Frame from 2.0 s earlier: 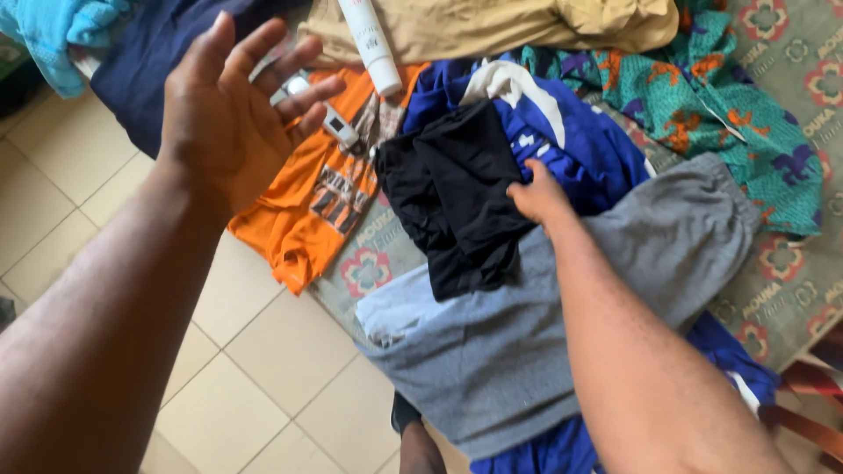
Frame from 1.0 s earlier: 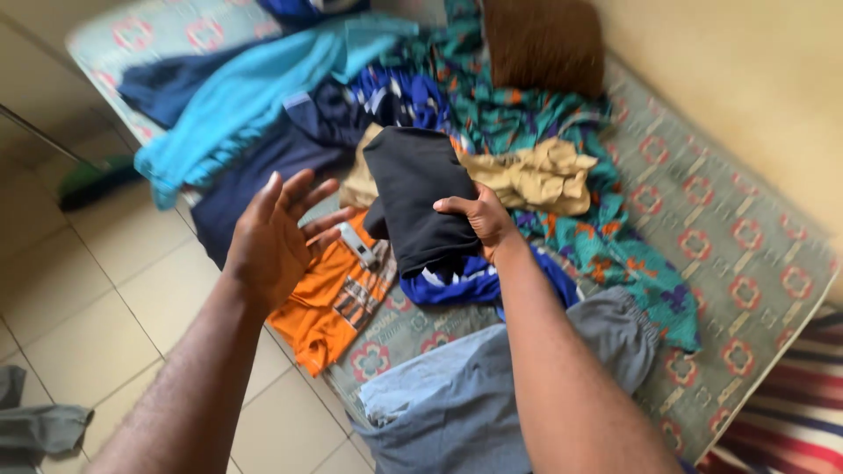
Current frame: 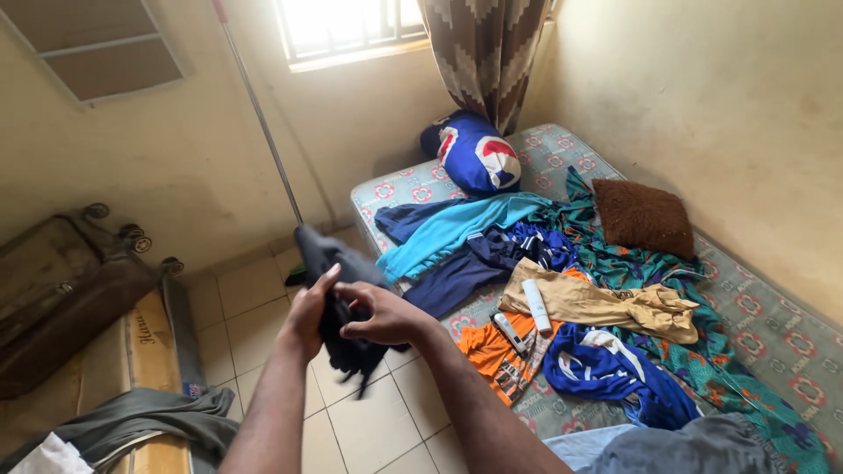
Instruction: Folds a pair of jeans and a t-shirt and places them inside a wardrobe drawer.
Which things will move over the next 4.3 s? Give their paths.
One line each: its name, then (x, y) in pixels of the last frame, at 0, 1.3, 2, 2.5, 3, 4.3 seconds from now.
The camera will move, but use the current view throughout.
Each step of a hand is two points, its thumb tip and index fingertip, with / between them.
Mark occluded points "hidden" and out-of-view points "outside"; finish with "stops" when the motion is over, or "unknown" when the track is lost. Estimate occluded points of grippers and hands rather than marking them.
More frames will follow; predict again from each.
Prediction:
folded black garment: (342, 300) (290, 352) outside outside outside (337, 281)
left hand: (335, 268)/(341, 276) (240, 346)/(254, 341) outside outside outside (310, 275)/(321, 267)
right hand: (345, 336)/(334, 285) (314, 336)/(287, 310) outside outside outside (458, 268)/(452, 266)

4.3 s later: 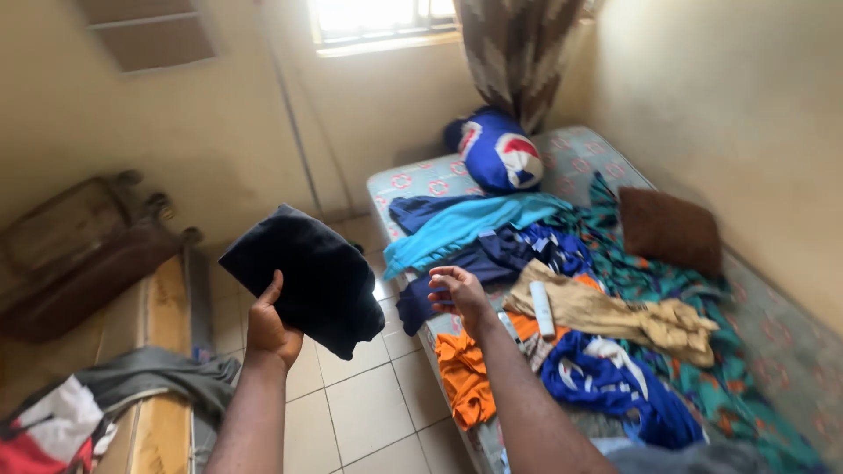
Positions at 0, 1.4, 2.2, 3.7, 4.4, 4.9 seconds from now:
folded black garment: (306, 279) (471, 212) (461, 225) outside hidden hidden
white spray can: (541, 308) (541, 308) (513, 263) (124, 393) outside hidden
left hand: (275, 271)/(292, 263) (464, 203)/(473, 202) (458, 217)/(462, 214) outside unknown
right hand: (436, 277)/(432, 274) (551, 262)/(548, 260) (529, 284)/(533, 279) (186, 376)/(187, 351) outside unknown

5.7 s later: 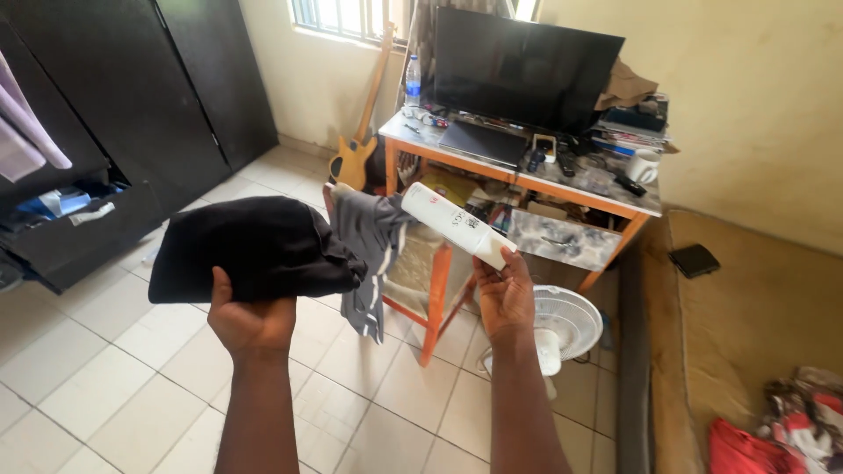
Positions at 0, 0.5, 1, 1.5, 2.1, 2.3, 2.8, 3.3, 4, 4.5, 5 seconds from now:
folded black garment: (253, 250) (236, 169) (213, 114) (206, 74) (197, 27) (199, 18) (227, 17) (263, 18) (289, 21) (291, 15) (290, 5)
white spray can: (457, 225) (391, 149) (352, 102) (326, 58) (301, 26) (299, 23) (312, 30) (361, 72) (384, 103) (382, 101) (382, 78)
left hand: (218, 264)/(235, 233) (204, 175)/(218, 153) (187, 123)/(194, 107) (185, 81)/(191, 68) (177, 27)/(184, 19) (179, 18)/(188, 11) (208, 13)/(219, 10) (249, 13)/(261, 11) (277, 16)/(286, 19) (279, 9)/(289, 13) outside/(287, 2)
right hand: (509, 250)/(504, 243) (436, 165)/(435, 163) (392, 113)/(389, 116) (362, 66)/(363, 70) (329, 32)/(333, 40) (325, 30)/(330, 35) (335, 34)/(341, 36) (373, 71)/(385, 71) (384, 106)/(394, 101) (386, 106)/(402, 94) (393, 30)/(399, 22)

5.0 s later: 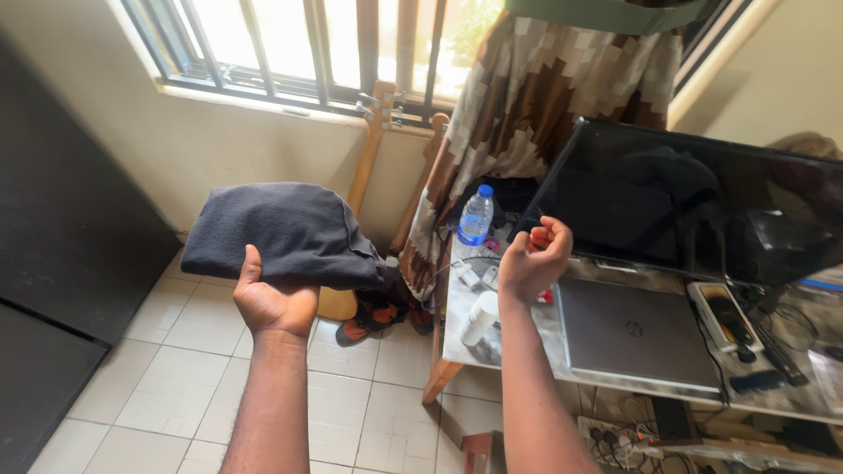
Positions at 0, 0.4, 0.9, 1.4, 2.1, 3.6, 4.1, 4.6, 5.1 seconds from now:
folded black garment: (279, 237) (254, 185) (163, 109) (115, 29) outside outside outside outside outside
dark wooden wardrobe door: (37, 375) (37, 375) (37, 375) (37, 375) (37, 375) outside outside outside outside
left hand: (247, 246)/(268, 222) (199, 184)/(230, 161) (81, 67)/(135, 66) outside outside outside outside outside outside
right hand: (527, 239)/(541, 223) (374, 158)/(394, 139) (175, 83)/(184, 51) outside outside outside outside outside outside

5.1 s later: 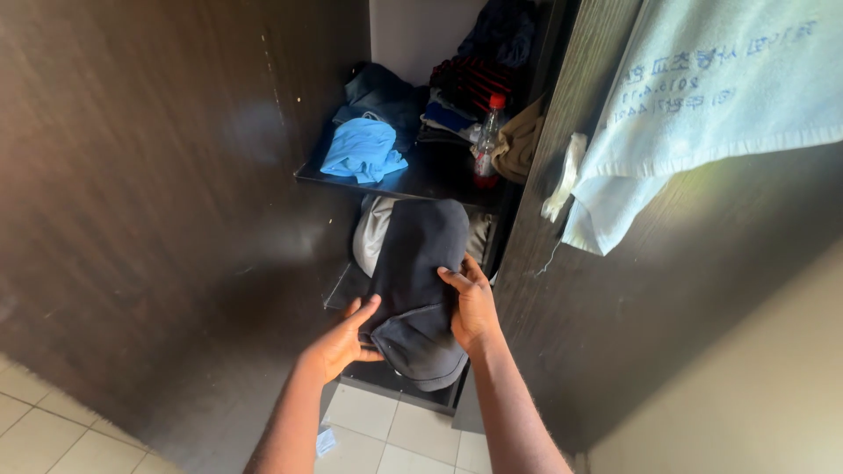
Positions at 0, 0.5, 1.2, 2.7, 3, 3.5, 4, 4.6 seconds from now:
folded black garment: (415, 290) (427, 224) (436, 187) stops
dark wooden wardrobe door: (165, 198) (165, 198) (165, 198) (165, 198) (165, 198) (165, 198) (108, 246) (171, 300)
left hand: (372, 296)/(362, 302) (396, 237)/(396, 230) (410, 186)/(395, 182) (364, 298)/(352, 290) (259, 375)/(253, 374) (22, 407)/(23, 406) outside/(18, 267) (134, 266)/(160, 261)
right hand: (442, 270)/(446, 246) (452, 212)/(466, 198) (434, 190)/(448, 170) (442, 286)/(443, 258) (428, 316)/(427, 288) (310, 332)/(316, 293) (281, 348)/(295, 308) (366, 346)/(382, 312)

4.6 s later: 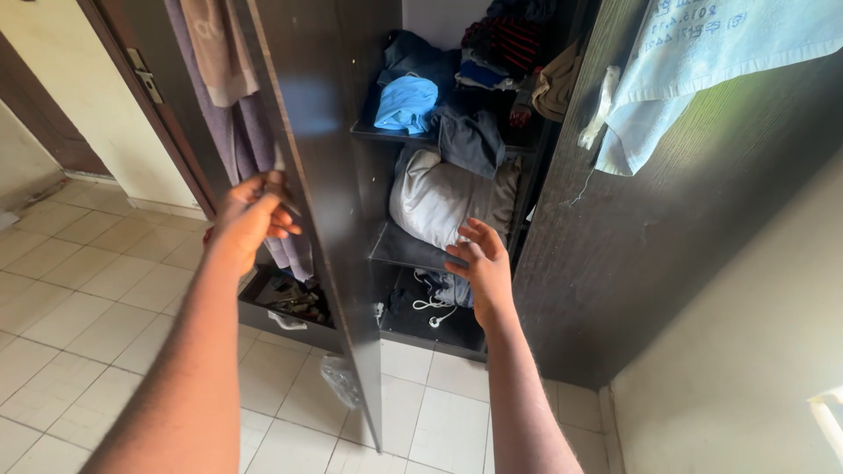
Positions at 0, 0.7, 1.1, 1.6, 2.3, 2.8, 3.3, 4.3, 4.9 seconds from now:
dark wooden wardrobe door: (316, 204) (508, 151) (595, 102) (595, 102) (595, 102) hidden hidden hidden hidden
left hand: (283, 179)/(290, 182) (540, 171)/(528, 158) (547, 204)/(537, 199) (386, 325)/(392, 318) (129, 449)/(160, 420) outside outside outside unknown
right hand: (463, 242)/(468, 221) (588, 228)/(587, 209) (590, 226)/(585, 213) (469, 243)/(459, 236) (227, 329)/(216, 321) outside outside outside unknown

